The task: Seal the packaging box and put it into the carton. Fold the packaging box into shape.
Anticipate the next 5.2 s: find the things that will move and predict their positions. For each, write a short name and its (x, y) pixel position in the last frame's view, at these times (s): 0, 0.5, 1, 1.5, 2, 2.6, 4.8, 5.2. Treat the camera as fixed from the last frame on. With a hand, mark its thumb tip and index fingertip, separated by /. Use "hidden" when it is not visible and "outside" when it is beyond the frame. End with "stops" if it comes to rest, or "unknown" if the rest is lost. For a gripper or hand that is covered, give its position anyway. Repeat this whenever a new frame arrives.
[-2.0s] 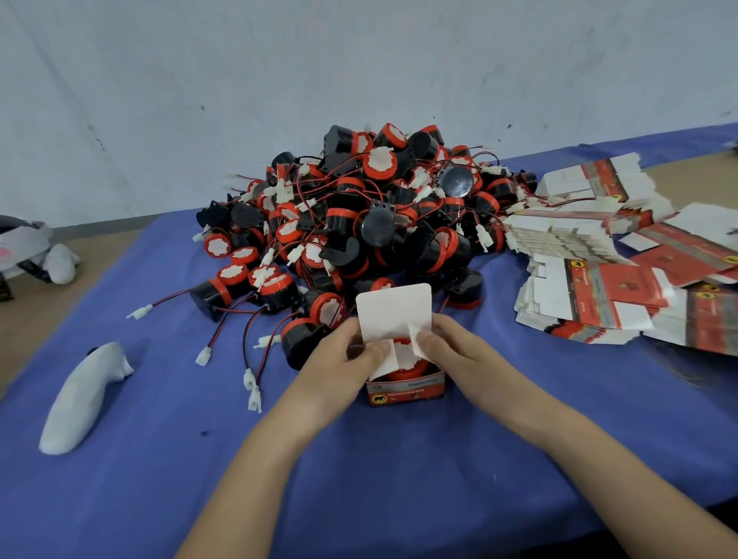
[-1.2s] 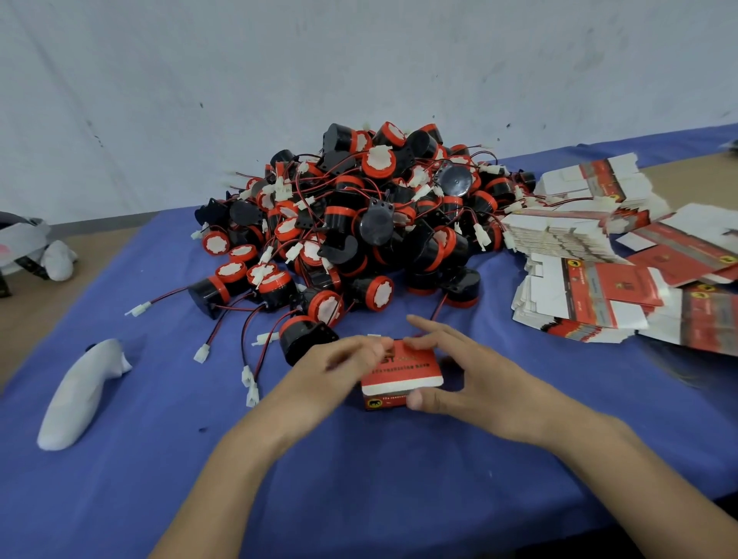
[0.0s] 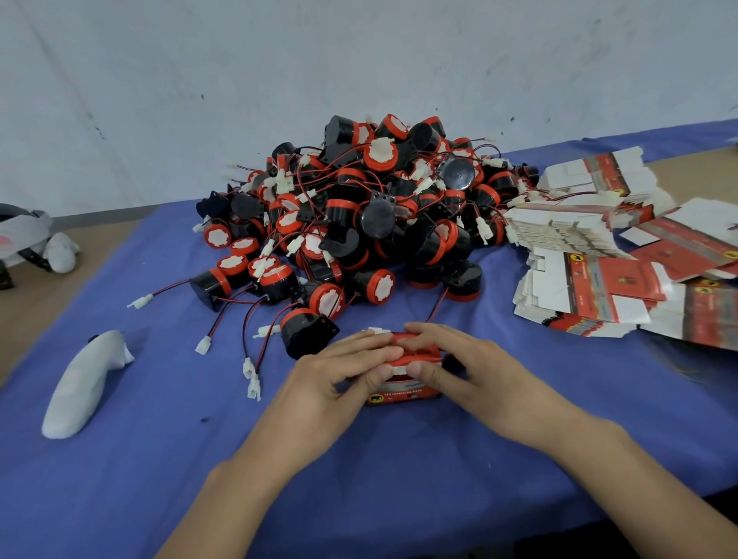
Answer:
red packaging box: (402, 369) (403, 368) (400, 366) (399, 369) (400, 368) (401, 350) hidden hidden
red and white packaging box: (598, 287) (598, 287) (598, 287) (598, 287) (598, 287) (598, 287) (598, 287) (616, 284)
left hand: (388, 369)/(403, 343) (390, 388)/(401, 350) (384, 384)/(390, 353) (383, 384)/(368, 385) (393, 389)/(393, 379) (382, 320)/(395, 336) (453, 274)/(474, 276) (407, 288)/(417, 293)
right hand: (411, 367)/(395, 338) (422, 353)/(395, 347) (422, 351)/(401, 351) (418, 354)/(400, 352) (413, 364)/(399, 373) (407, 319)/(398, 336) (505, 306)/(505, 277) (527, 290)/(541, 252)

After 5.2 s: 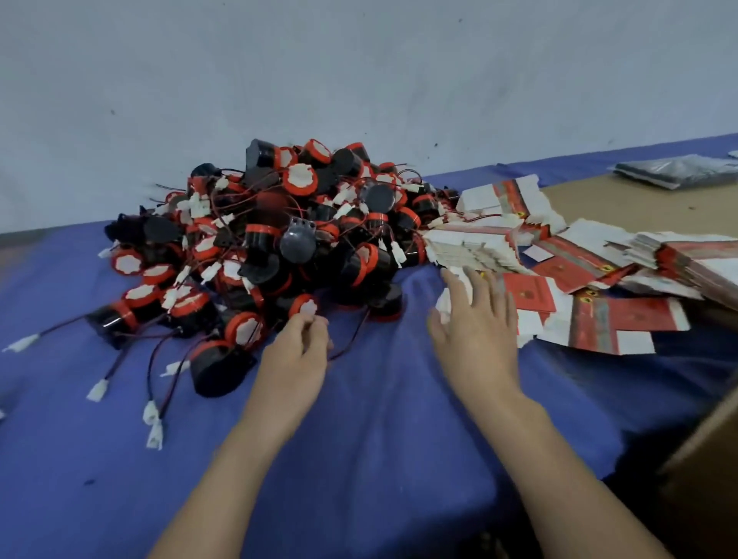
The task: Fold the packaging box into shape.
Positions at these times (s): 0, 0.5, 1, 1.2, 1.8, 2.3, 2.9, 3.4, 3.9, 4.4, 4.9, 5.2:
red and white packaging box: (515, 300) (499, 291) (337, 355) (325, 357) (334, 358) (328, 355) (360, 330) (315, 327) (307, 354) (309, 366) (306, 387) (321, 369)
left hand: (322, 316)/(334, 319) (307, 314)/(326, 318) (246, 305)/(305, 316) (241, 310)/(311, 314) (266, 313)/(339, 319) (274, 297)/(342, 306) (301, 310)/(317, 287) (357, 342)/(308, 279) (290, 319)/(312, 293) (297, 329)/(315, 287) (301, 380)/(308, 366) (280, 320)/(321, 295)
right hand: (437, 311)/(449, 274) (474, 290)/(453, 289) (388, 281)/(359, 287) (358, 293)/(401, 257) (358, 319)/(364, 288) (350, 310)/(338, 277) (361, 303)/(374, 262) (306, 375)/(351, 271) (326, 339)/(317, 291) (329, 337)/(307, 322) (310, 382)/(304, 332) (340, 357)/(323, 325)

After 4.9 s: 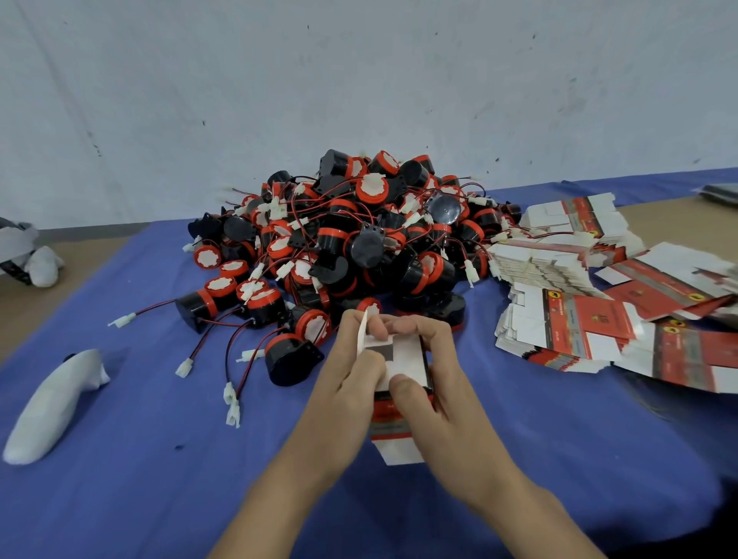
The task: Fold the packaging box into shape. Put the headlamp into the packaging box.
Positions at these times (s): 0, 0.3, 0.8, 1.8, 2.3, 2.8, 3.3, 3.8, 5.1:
red and white packaging box: (394, 380) (413, 361) (411, 360) (400, 352) (368, 338) (394, 364) stops
black and red headlamp: (291, 358) (291, 358) (291, 358) (291, 358) (291, 358) (267, 321) (248, 289) (426, 340) (437, 340)
left hand: (380, 375)/(390, 362) (373, 314)/(404, 295) (407, 342)/(409, 320) (366, 318)/(398, 312) (393, 376)/(387, 378) (329, 326)/(337, 298) (247, 282)/(250, 282) (433, 376)/(411, 312) (399, 335)/(423, 317)
right hand: (393, 377)/(386, 330) (422, 357)/(404, 325) (395, 385)/(411, 300) (391, 403)/(420, 286) (385, 433)/(406, 324) (408, 400)/(411, 346) (433, 358)/(457, 291) (407, 351)/(411, 303) (477, 338)/(435, 295)

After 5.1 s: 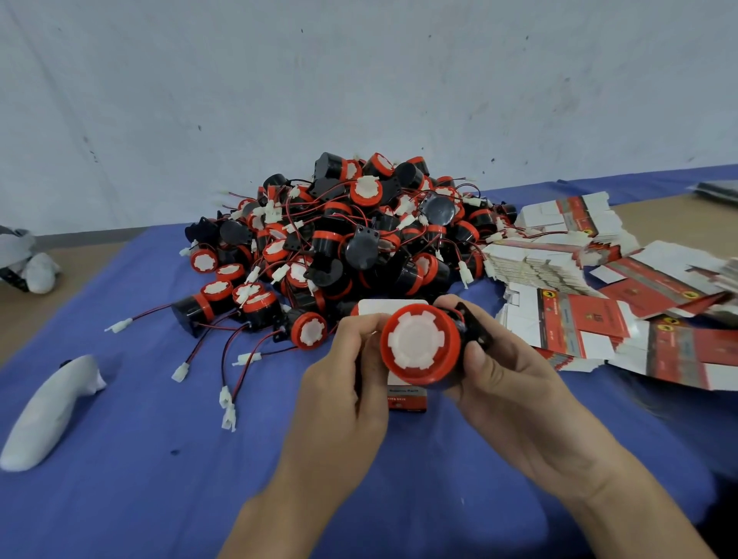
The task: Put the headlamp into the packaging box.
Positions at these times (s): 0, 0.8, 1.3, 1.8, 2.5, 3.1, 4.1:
red and white packaging box: (404, 390) (404, 390) (404, 390) (404, 390) (392, 374) (372, 370) (377, 380)
black and red headlamp: (424, 342) (395, 333) (395, 329) (398, 330) (370, 334) (380, 380) (372, 382)
left hand: (390, 338)/(413, 319) (374, 338)/(408, 349) (373, 326)/(394, 335) (377, 330)/(391, 327) (353, 327)/(356, 327) (375, 363)/(365, 361) (355, 377)/(353, 370)
right hand: (465, 340)/(424, 297) (388, 363)/(405, 310) (426, 340)/(413, 314) (432, 336)/(411, 301) (388, 402)/(421, 309) (377, 417)/(387, 356) (385, 370)/(390, 359)

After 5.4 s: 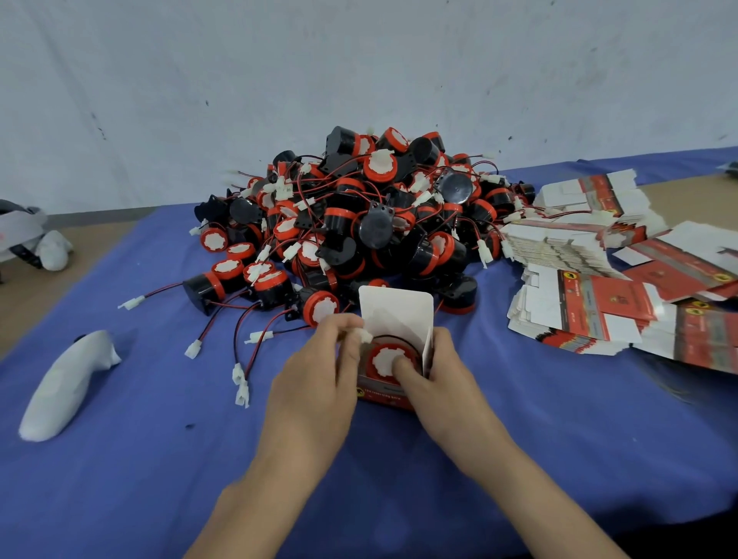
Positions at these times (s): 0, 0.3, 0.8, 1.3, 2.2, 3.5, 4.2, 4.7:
black and red headlamp: (389, 362) (385, 365) (388, 369) (389, 371) (393, 377) (390, 377) stops
left hand: (361, 331)/(371, 330) (356, 318)/(374, 312) (349, 360)/(356, 339) (346, 369)/(353, 353) (357, 398)/(358, 375) (367, 365)/(382, 340) (352, 364)/(380, 323) (351, 371)/(382, 323)
right hand: (399, 354)/(405, 345) (398, 349)/(403, 347) (411, 334)/(404, 356) (410, 325)/(402, 346) (408, 334)/(398, 342) (413, 356)/(394, 340) (417, 348)/(394, 342) (402, 348)/(386, 339)

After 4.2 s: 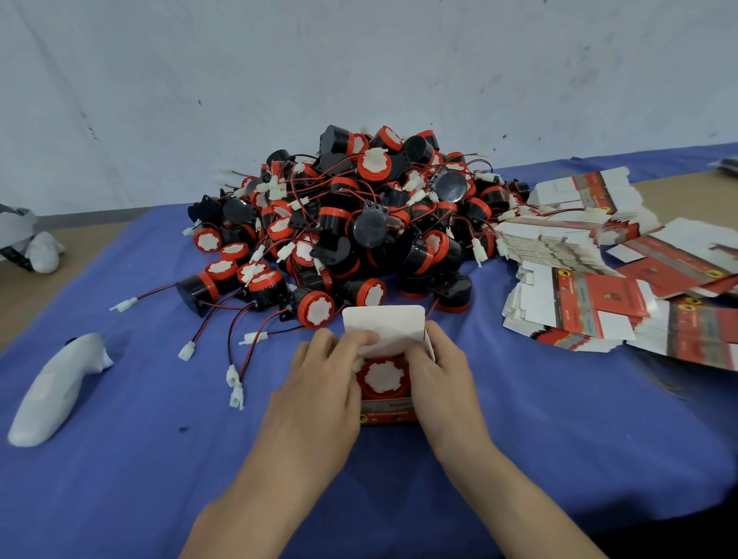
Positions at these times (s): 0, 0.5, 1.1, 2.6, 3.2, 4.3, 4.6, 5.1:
red and white packaging box: (386, 375) (382, 372) (379, 373) (383, 375) (385, 373) (384, 382) (384, 386) (384, 393)
black and red headlamp: (383, 377) (380, 378) (378, 378) (385, 381) (384, 381) (382, 400) stops
left hand: (347, 365)/(375, 323) (346, 372)/(377, 323) (343, 371)/(358, 338) (351, 407)/(364, 388) (368, 377)/(372, 338) (359, 359)/(365, 345) (363, 364)/(372, 349) (353, 362)/(371, 360)
right hand: (412, 347)/(389, 342) (397, 348)/(381, 339) (401, 352)/(384, 347) (407, 358)/(378, 327) (410, 368)/(378, 344) (403, 359)/(386, 344) (401, 362)/(383, 349) (396, 355)/(381, 357)

